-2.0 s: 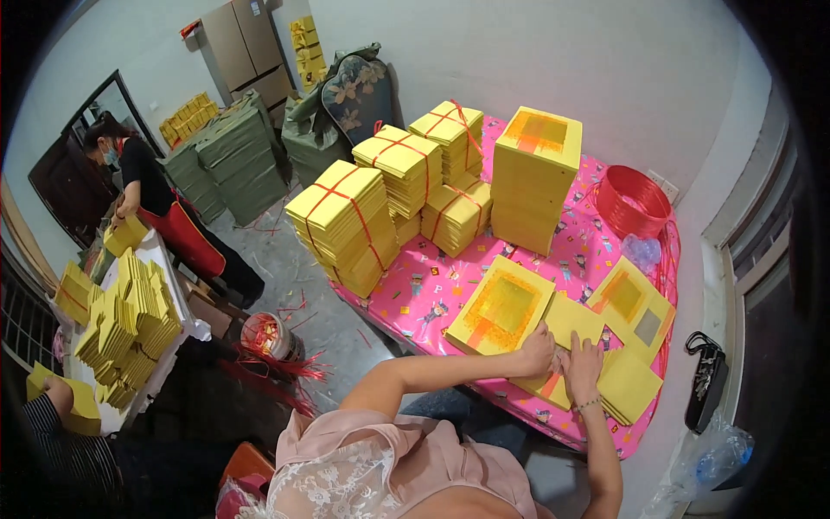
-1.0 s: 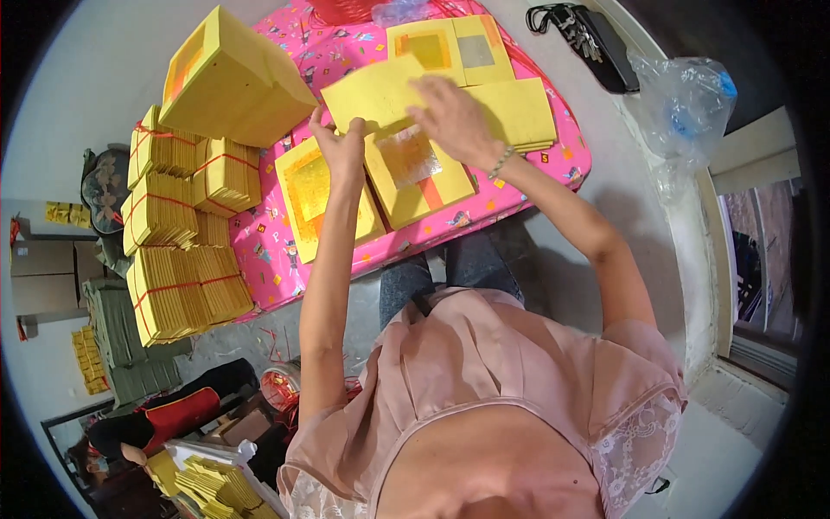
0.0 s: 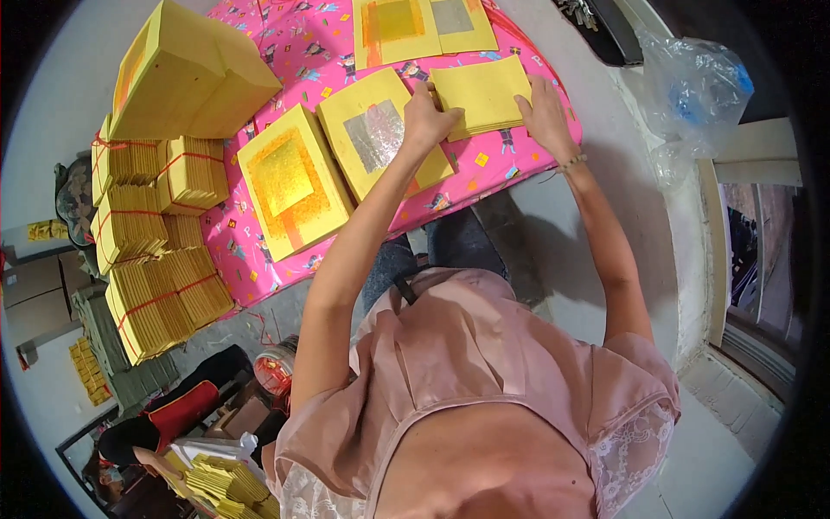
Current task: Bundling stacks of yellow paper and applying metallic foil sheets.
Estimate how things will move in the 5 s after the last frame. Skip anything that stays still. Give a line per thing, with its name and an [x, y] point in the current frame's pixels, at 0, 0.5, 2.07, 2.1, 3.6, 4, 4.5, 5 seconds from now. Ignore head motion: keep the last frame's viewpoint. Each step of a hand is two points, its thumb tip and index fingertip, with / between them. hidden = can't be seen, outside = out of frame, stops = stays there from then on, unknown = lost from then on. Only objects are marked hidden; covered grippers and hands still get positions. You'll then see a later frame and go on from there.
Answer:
left hand: [464, 112]/[434, 87] [425, 105]/[416, 80] [372, 212]/[371, 171] [370, 211]/[369, 171] [415, 227]/[365, 208] [421, 245]/[366, 215] [399, 153]/[342, 133] [404, 151]/[346, 130]
right hand: [520, 96]/[529, 79] [521, 75]/[526, 54] [357, 94]/[352, 72] [350, 98]/[345, 75] [463, 164]/[457, 147] [462, 163]/[457, 142] [413, 103]/[418, 79] [409, 112]/[419, 95]

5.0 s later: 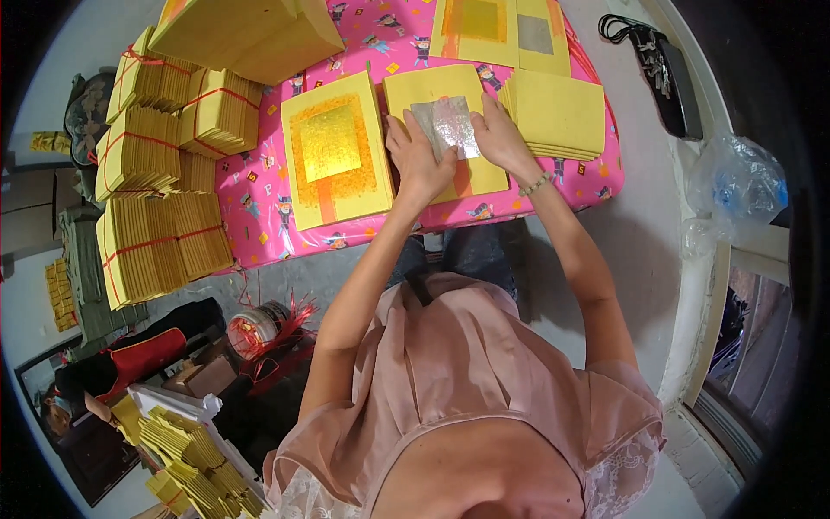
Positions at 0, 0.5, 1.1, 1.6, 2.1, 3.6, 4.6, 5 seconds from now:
yellow joss paper packet with silver foil: [446, 130] [445, 131] [444, 131] [443, 130] [441, 121] [440, 98] [437, 94] [434, 94]
left hand: [454, 150]/[401, 113] [452, 186]/[448, 140] [443, 198]/[435, 182] [443, 195]/[436, 182] [445, 179]/[442, 165] [465, 154]/[451, 98] [464, 174]/[432, 119] [456, 167]/[428, 118]
right hand: [471, 114]/[482, 100] [489, 166]/[484, 139] [487, 184]/[494, 178] [486, 177]/[493, 170] [486, 168]/[488, 158] [438, 79]/[435, 71] [463, 160]/[455, 117] [455, 151]/[449, 113]

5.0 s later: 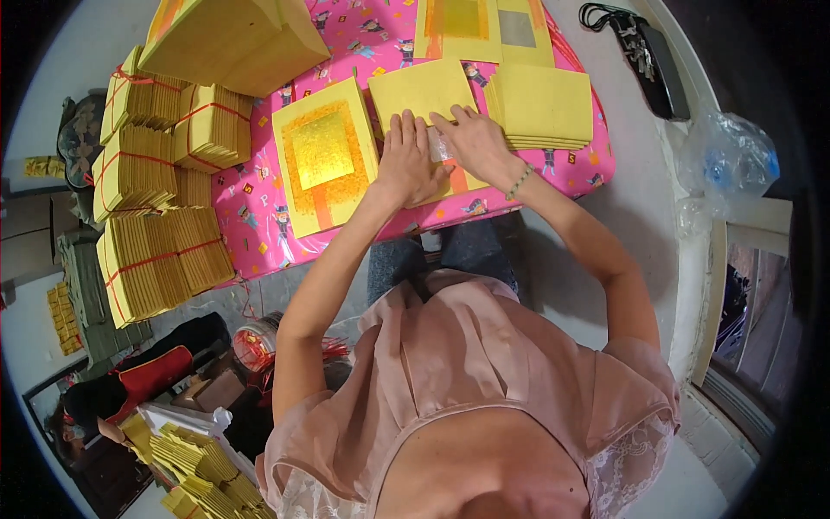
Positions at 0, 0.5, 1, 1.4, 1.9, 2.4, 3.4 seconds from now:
yellow joss paper packet with silver foil: [423, 95] [419, 80] [472, 53] [537, 99] [533, 108] [535, 105] [544, 96]
stack of folded yellow paper: [541, 112] [541, 112] [541, 112] [541, 112] [541, 112] [541, 132] [550, 130]
left hand: [449, 165]/[419, 119] [404, 93]/[377, 78] [441, 69]/[411, 47] [518, 111]/[494, 87] [515, 121]/[490, 100] [519, 113]/[483, 84] [529, 108]/[500, 100]
right hand: [447, 150]/[438, 113] [440, 108]/[449, 103] [527, 75]/[538, 52] [574, 111]/[582, 95] [569, 116]/[578, 99] [578, 114]/[589, 102] [596, 108]/[573, 107]

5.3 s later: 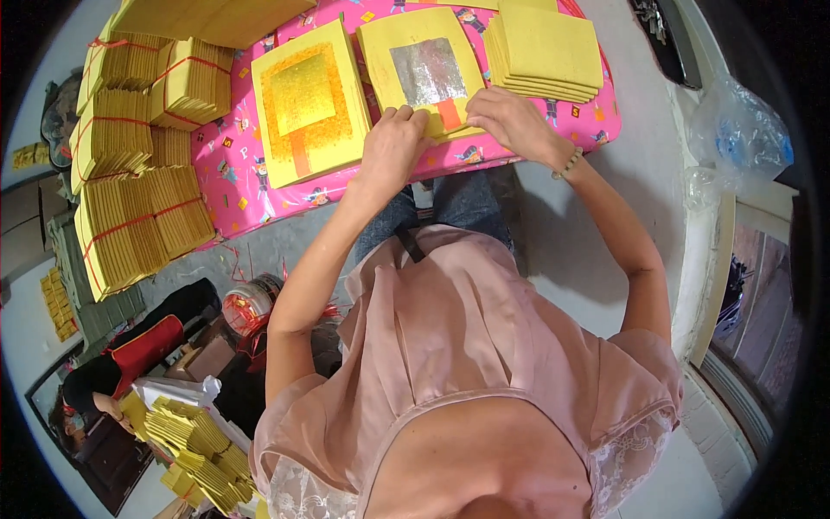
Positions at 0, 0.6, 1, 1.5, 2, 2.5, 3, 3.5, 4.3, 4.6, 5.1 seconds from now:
yellow joss paper packet with silver foil: [427, 74] [427, 74] [426, 73] [422, 64] [417, 39] [417, 41] [418, 42] [413, 37] [410, 38] [410, 35] [409, 23]
right hand: [475, 123]/[476, 115] [472, 122]/[476, 115] [473, 121]/[476, 114] [468, 111]/[463, 96] [435, 15]/[438, 13] [423, 21]/[418, 15] [422, 23]/[417, 16] [446, 81]/[437, 51] [437, 96]/[430, 61] [429, 73]/[426, 53] [430, 49]/[435, 42]

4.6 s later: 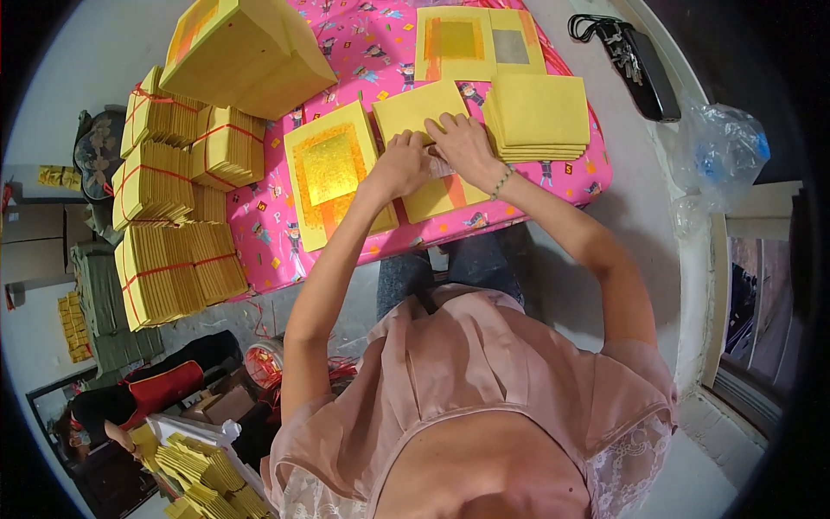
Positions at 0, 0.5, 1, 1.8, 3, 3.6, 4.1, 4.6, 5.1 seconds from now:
yellow joss paper packet with silver foil: [420, 112] [419, 102] [510, 78] [532, 119] [542, 108] stops
yellow joss paper packet with silver foil: [438, 173] [438, 173] [438, 173] [438, 173] [436, 152] [433, 151] [433, 151] [431, 146] [413, 122]
left hand: [429, 159]/[419, 139] [400, 99]/[371, 90] [487, 95]/[473, 75] [512, 129]/[493, 114] [444, 218]/[437, 186] [441, 208]/[431, 186] unknown
right hand: [439, 146]/[435, 128] [438, 124]/[442, 118] [555, 102]/[562, 88] [565, 134]/[580, 123] [480, 199]/[478, 185] [477, 190]/[482, 183] [477, 188]/[481, 182] [477, 188]/[477, 176] [453, 123]/[450, 115]

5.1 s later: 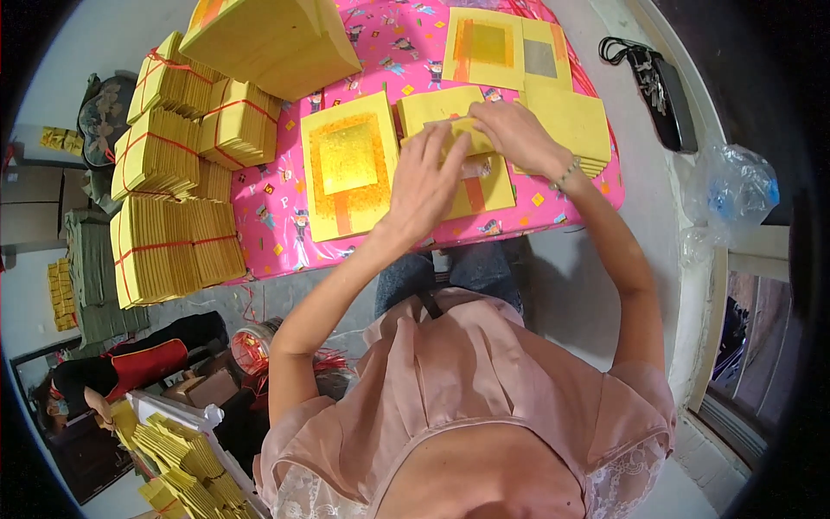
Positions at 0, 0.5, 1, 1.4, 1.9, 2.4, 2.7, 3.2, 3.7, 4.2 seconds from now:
yellow joss paper packet with silver foil: [445, 121] [449, 120] [450, 122] [448, 123] [448, 117] [446, 117] [442, 120] [440, 114] [441, 100] [518, 71]
left hand: [455, 170]/[464, 131] [473, 179]/[463, 124] [472, 179]/[462, 125] [476, 179]/[462, 127] [473, 187]/[460, 130] [462, 190]/[433, 139] [458, 189]/[429, 143] [436, 172]/[423, 149] [427, 95]/[400, 81] [495, 83]/[448, 31]
right hand: [478, 127]/[476, 119] [463, 94]/[456, 88] [449, 100]/[440, 93] [452, 104]/[445, 93] [472, 169]/[472, 133] [459, 173]/[461, 134] [456, 174]/[455, 136] [452, 145]/[453, 127] [463, 129]/[464, 123] [570, 99]/[582, 78]

